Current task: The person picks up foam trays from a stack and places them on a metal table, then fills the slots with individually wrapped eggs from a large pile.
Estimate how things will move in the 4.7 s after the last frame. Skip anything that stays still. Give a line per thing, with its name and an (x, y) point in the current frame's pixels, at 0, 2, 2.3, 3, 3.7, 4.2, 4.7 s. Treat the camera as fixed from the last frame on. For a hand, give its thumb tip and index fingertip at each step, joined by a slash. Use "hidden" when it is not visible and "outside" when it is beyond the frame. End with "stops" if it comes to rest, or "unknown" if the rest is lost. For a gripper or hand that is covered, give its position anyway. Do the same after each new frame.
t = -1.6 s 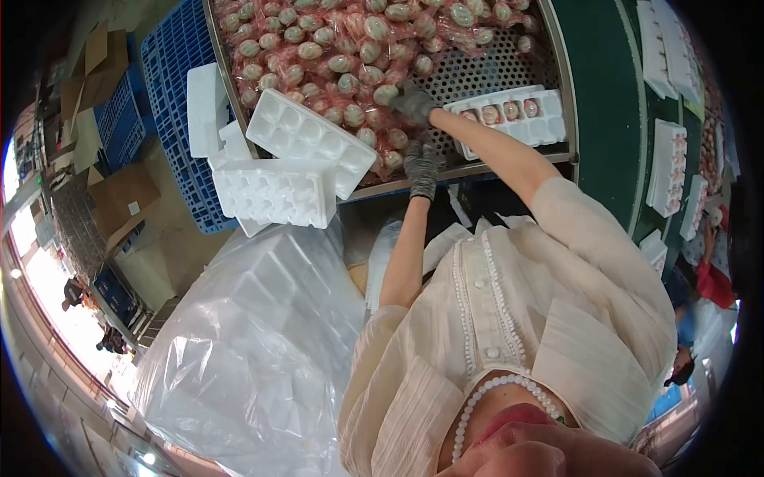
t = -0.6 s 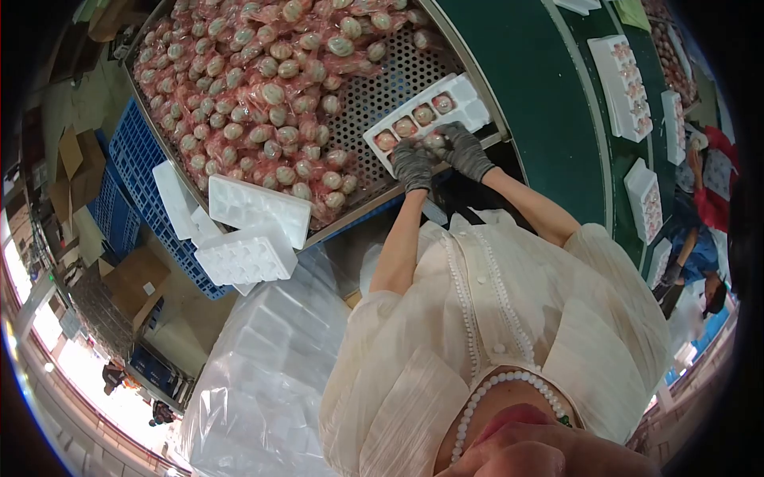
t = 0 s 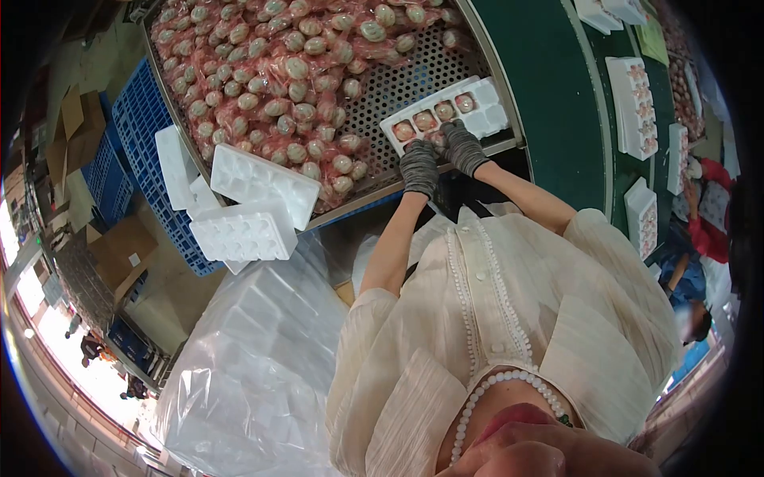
egg in pink wrapper: hidden (408, 127) (444, 133) (459, 138) (461, 135) (455, 131) hidden
left hand: (429, 160)/(427, 145) (401, 129)/(397, 122) (423, 120)/(418, 121) (439, 128)/(442, 124) (454, 134)/(450, 133) (438, 138)/(435, 129) (363, 163)/(354, 153)
right hand: (441, 148)/(443, 130) (437, 135)/(431, 116) (448, 134)/(447, 125) (471, 138)/(474, 122) (469, 145)/(475, 132) (464, 141)/(466, 134) (455, 132)/(456, 128)

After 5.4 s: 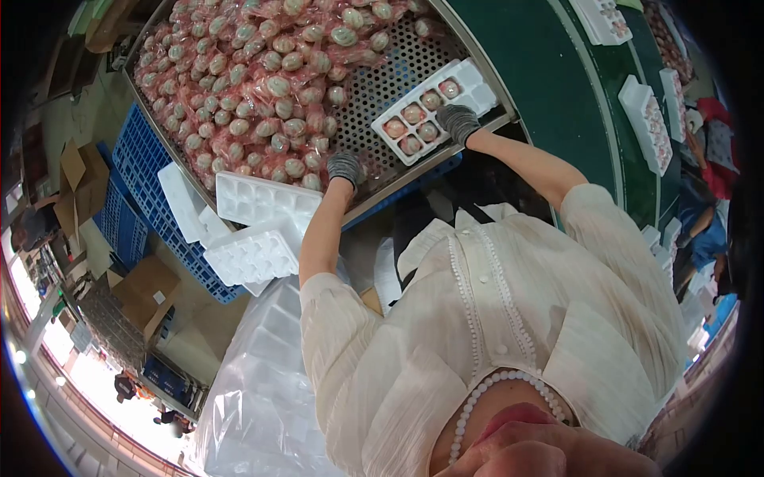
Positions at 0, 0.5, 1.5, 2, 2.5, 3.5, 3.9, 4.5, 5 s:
egg in pink wrapper: hidden (355, 144) (446, 92) (465, 86) (462, 75) (452, 74) hidden hidden hidden
egg in pink wrapper: hidden hidden hidden hidden hidden hidden hidden (337, 38) (424, 79)
left hand: (355, 165)/(352, 158) (335, 152)/(336, 143) (427, 102)/(425, 95) (453, 88)/(451, 89) (453, 72)/(452, 69) (452, 83)/(446, 68) (450, 90)/(447, 76) (401, 98)/(398, 91) (404, 88)/(404, 85)
right hand: (444, 117)/(445, 117) (429, 126)/(431, 124) (449, 100)/(453, 84) (471, 97)/(466, 76) (464, 79)/(468, 69) (457, 79)/(458, 75) (446, 75)/(452, 77) (333, 42)/(335, 18) (432, 85)/(423, 72)

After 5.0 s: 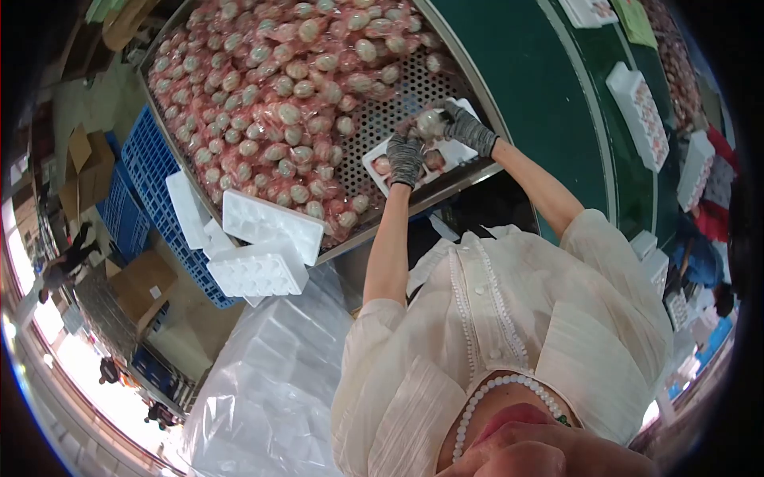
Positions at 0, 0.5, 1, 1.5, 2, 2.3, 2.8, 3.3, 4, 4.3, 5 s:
egg in pink wrapper: (431, 123) (474, 139) stops
egg in pink wrapper: hidden hidden hidden (388, 75) (364, 90) (382, 124) (381, 158) (375, 168) (499, 238) (489, 233) hidden
left hand: (411, 130)/(411, 125) (469, 152)/(464, 139) (466, 152)/(461, 133) (463, 152)/(462, 140) (388, 147)/(381, 136) (385, 134)/(376, 123) (372, 170)/(364, 159) (350, 190)/(358, 180) (353, 198)/(351, 189) (359, 192)/(355, 185) (358, 191)/(356, 184)
right hand: (438, 130)/(430, 115) (479, 147)/(483, 132) (480, 145)/(477, 137) (466, 132)/(462, 124) (373, 83)/(374, 77) (402, 120)/(400, 120) (395, 152)/(394, 153) (389, 160)/(385, 163) (502, 235)/(505, 236) (491, 236)/(494, 240) (466, 203)/(465, 195)

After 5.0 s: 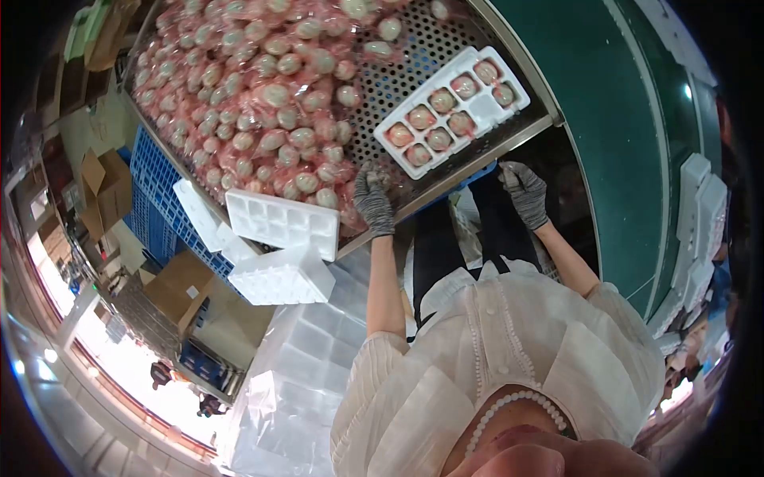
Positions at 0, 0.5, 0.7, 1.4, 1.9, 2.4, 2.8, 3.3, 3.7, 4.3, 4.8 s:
white foam tray with eggs: (451, 112) (451, 112) (451, 112) (451, 112) (451, 112) (451, 112) (451, 112) (451, 112) (443, 112) (444, 112) (432, 118)
egg in pink wrapper: (504, 94) (504, 94) (504, 94) (504, 94) (504, 94) (504, 94) (496, 97) (486, 101) (479, 104) hidden hidden
egg in pink wrapper: (378, 50) (374, 57) (386, 74) (465, 101) (503, 127) (487, 114) (480, 109) stops
left hand: (372, 173)/(370, 164) (379, 172)/(380, 161) (371, 159)/(371, 146) (446, 117)/(443, 104) (481, 124)/(479, 119) (479, 114)/(474, 108) (476, 132)/(478, 122) (401, 151)/(386, 147) (378, 144)/(390, 138) (380, 141)/(390, 136) (387, 156)/(378, 144)
right hand: (506, 177)/(504, 167) (371, 66)/(371, 49) (388, 63)/(381, 63) (470, 108)/(460, 87) (515, 152)/(510, 115) (499, 129)/(490, 103) (491, 113)/(485, 105) (485, 109)/(485, 102) (485, 72)/(494, 51) unknown

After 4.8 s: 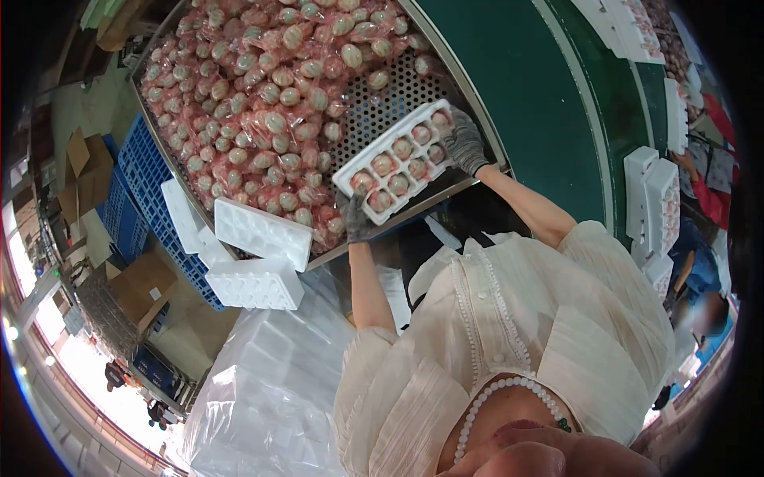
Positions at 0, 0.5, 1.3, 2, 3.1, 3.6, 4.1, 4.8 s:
white foam tray with eggs: (400, 161) (466, 60) outside outside outside hidden hidden hidden
white foam tray with bumpy underside: (254, 285) (254, 285) (254, 285) (254, 285) (254, 285) (254, 285) (254, 285) (235, 290)
egg in pink wrapper: (399, 184) (463, 94) hidden hidden hidden hidden hidden hidden
egg in pink wrapper: (418, 168) (480, 68) hidden hidden hidden hidden hidden hidden
egg in pink wrapper: (441, 119) (485, 1) hidden hidden hidden hidden hidden hidden
egg in pink wrapper: (436, 154) (499, 43) hidden hidden hidden hidden hidden hidden
egg in pink wrapper: hidden hidden hidden hidden (414, 153) (335, 216) (302, 279) (274, 317)
left hand: (361, 187)/(354, 176) (416, 107)/(417, 92) (430, 123)/(434, 118) (286, 219)/(272, 215) (406, 156)/(407, 144) (328, 223)/(333, 210) (293, 274)/(291, 266) (262, 318)/(262, 305)
right hand: (442, 127)/(452, 110) (533, 55)/(550, 46) outside (373, 34)/(369, 22) (442, 134)/(431, 135) (353, 138)/(352, 144) (268, 250)/(263, 225) (247, 285)/(232, 270)

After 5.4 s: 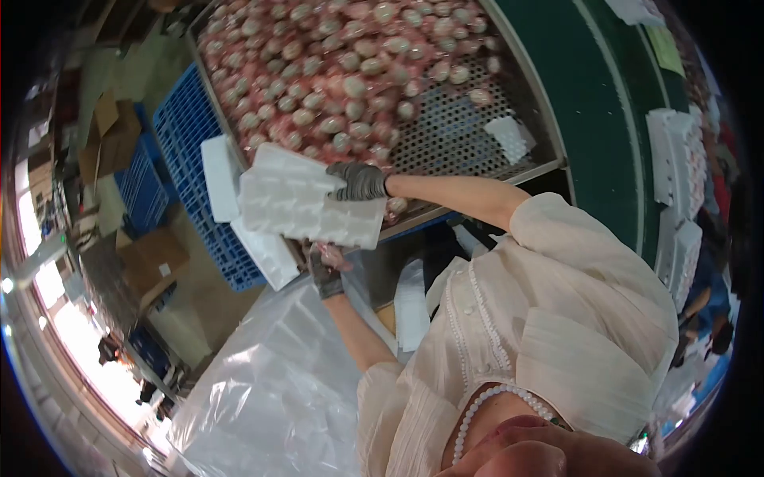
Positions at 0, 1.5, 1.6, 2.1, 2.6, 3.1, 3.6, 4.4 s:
empty white foam tray: (298, 162) (466, 133) stops
white foam tray with bumpy underside: (313, 205) (475, 153) stops
egg in pink wrapper: (331, 255) (454, 181) (443, 167) (454, 164) (474, 172) (493, 157) (519, 148) (516, 139)
left hand: (311, 252)/(316, 240) (437, 172)/(441, 164) (429, 171)/(433, 161) (451, 166)/(450, 149) (462, 159)/(463, 157) (464, 145)/(470, 147) (513, 145)/(509, 137) (508, 131)/(503, 132)
right hand: (333, 198)/(331, 172) (493, 135)/(486, 121) (489, 129)/(483, 113) (456, 139)/(455, 147) (492, 105)/(484, 112) (498, 154)/(491, 146) (525, 151)/(521, 139) (518, 146)/(519, 126)

